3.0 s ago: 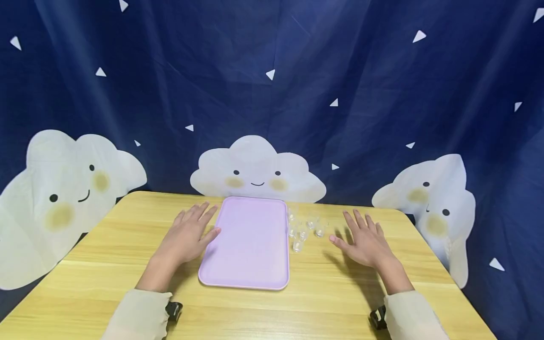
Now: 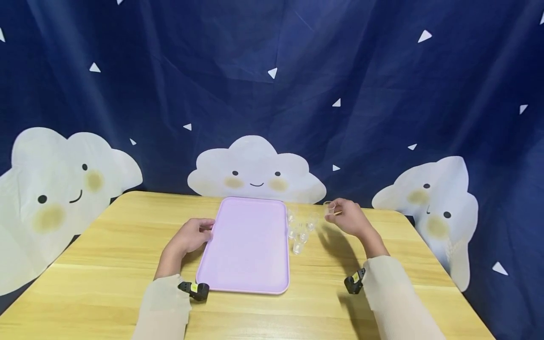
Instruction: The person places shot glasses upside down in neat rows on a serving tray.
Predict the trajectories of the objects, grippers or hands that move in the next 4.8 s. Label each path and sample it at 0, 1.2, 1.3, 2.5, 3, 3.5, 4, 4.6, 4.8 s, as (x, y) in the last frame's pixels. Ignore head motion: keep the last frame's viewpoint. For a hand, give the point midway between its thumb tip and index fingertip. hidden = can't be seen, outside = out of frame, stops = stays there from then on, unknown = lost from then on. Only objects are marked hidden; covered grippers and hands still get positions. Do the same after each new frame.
clear shot glass: (329, 211) (271, 199) (265, 202) (244, 212) (245, 209) (241, 208) (237, 212) stops
right hand: (326, 214) (265, 202) (259, 204) (238, 214) (238, 209) (236, 209) (232, 214) stops

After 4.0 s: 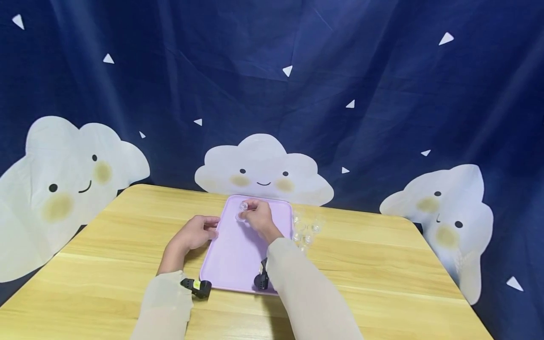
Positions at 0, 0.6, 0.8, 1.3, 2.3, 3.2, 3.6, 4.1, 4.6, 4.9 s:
right hand: (238, 212) (237, 212) (238, 209) (247, 195) (303, 195) (325, 221) (320, 226) (318, 226) (317, 225) (319, 219)

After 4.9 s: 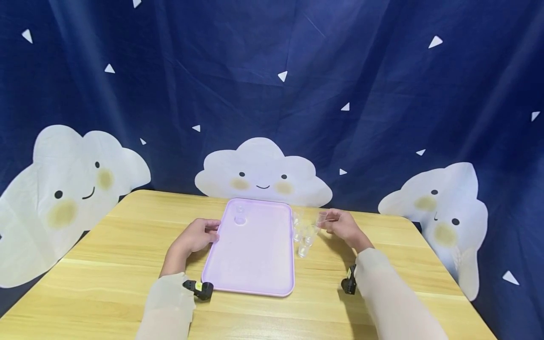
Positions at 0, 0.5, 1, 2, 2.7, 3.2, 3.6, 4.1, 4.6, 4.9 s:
clear shot glass: (320, 221) (322, 209) (308, 204) (282, 205) (274, 206) (268, 207) (262, 209) (258, 210) (258, 213) (258, 215)
right hand: (318, 220) (318, 210) (305, 209) (276, 206) (269, 208) (264, 208) (259, 210) (254, 209) (255, 211) (254, 213)

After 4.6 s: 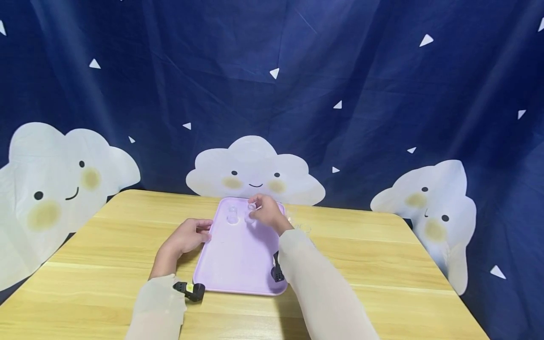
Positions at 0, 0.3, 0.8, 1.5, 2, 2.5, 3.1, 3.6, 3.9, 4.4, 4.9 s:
clear shot glass: (304, 234) (304, 234) (304, 234) (304, 234) (304, 234) (304, 234) (305, 232) (304, 233) (305, 232) (311, 219) (305, 201)
right hand: (247, 211) (247, 212) (251, 205) (274, 194) (295, 207) (306, 223) (303, 233) (303, 236) (305, 236) (309, 220) (301, 203)

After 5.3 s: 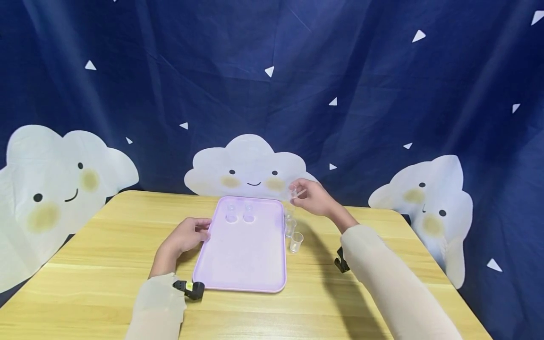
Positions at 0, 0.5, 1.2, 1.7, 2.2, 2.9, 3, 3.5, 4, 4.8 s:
clear shot glass: (293, 195) (287, 193) (284, 197) (278, 201) (272, 204) (269, 212) stops
right hand: (290, 196) (284, 196) (279, 199) (272, 201) (267, 204) (267, 210) (267, 210) (268, 209) (280, 202) (290, 207)

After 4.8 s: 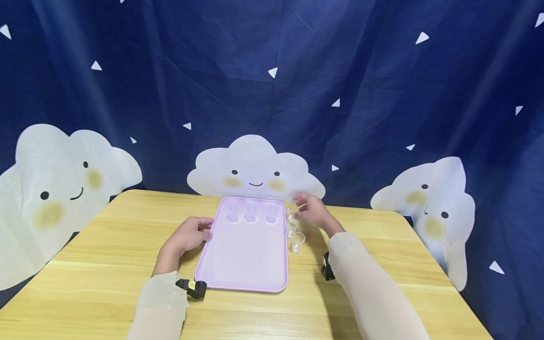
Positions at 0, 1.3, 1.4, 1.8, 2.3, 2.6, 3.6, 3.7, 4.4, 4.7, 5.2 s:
clear shot glass: (292, 214) (293, 213) (294, 212) (299, 205) (292, 198) (283, 199) (246, 211) (241, 213) (238, 218) (235, 220) (230, 224)
right hand: (293, 208) (292, 215) (292, 214) (296, 207) (287, 199) (278, 201) (243, 214) (242, 215) (234, 220) (233, 221) (227, 225)

